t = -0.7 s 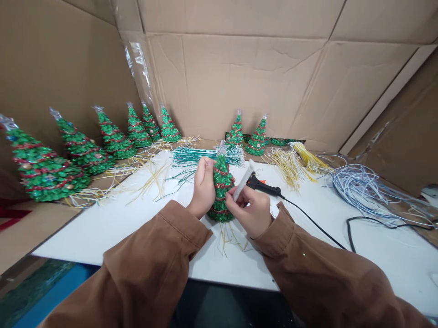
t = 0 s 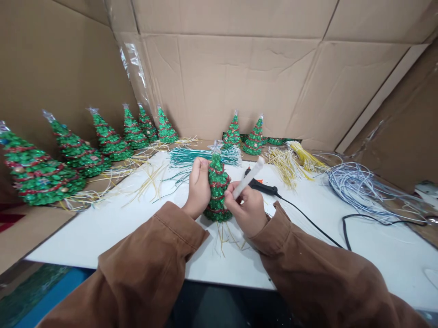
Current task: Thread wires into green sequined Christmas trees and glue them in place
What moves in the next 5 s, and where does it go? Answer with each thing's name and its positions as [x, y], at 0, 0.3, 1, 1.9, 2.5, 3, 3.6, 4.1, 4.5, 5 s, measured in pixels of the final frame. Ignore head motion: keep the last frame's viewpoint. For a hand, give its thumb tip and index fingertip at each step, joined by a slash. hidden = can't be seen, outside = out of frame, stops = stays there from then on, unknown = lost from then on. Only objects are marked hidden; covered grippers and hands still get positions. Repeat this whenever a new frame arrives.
green sequined Christmas tree: [218, 190] [221, 189] [221, 189] [219, 188] [219, 189] [219, 189] [220, 188] [218, 189] [218, 190] [204, 192]
translucent white glue stick: [248, 179] [259, 173] [256, 176] [257, 186] [258, 179] [257, 173] [256, 171] [252, 169] [261, 170] [237, 185]
left hand: [205, 159]/[209, 168] [223, 175]/[224, 173] [222, 178]/[228, 177] [210, 155]/[227, 173] [213, 155]/[227, 176] [215, 154]/[229, 174] [218, 156]/[230, 174] [215, 156]/[230, 174] [221, 165]/[222, 166] [193, 145]/[214, 152]
right hand: [226, 193]/[227, 197] [237, 178]/[237, 183] [234, 180]/[232, 183] [237, 188]/[225, 191] [239, 181]/[227, 189] [243, 174]/[231, 185] [242, 176]/[233, 187] [244, 171]/[242, 190] [251, 168]/[248, 178] [233, 184]/[234, 176]

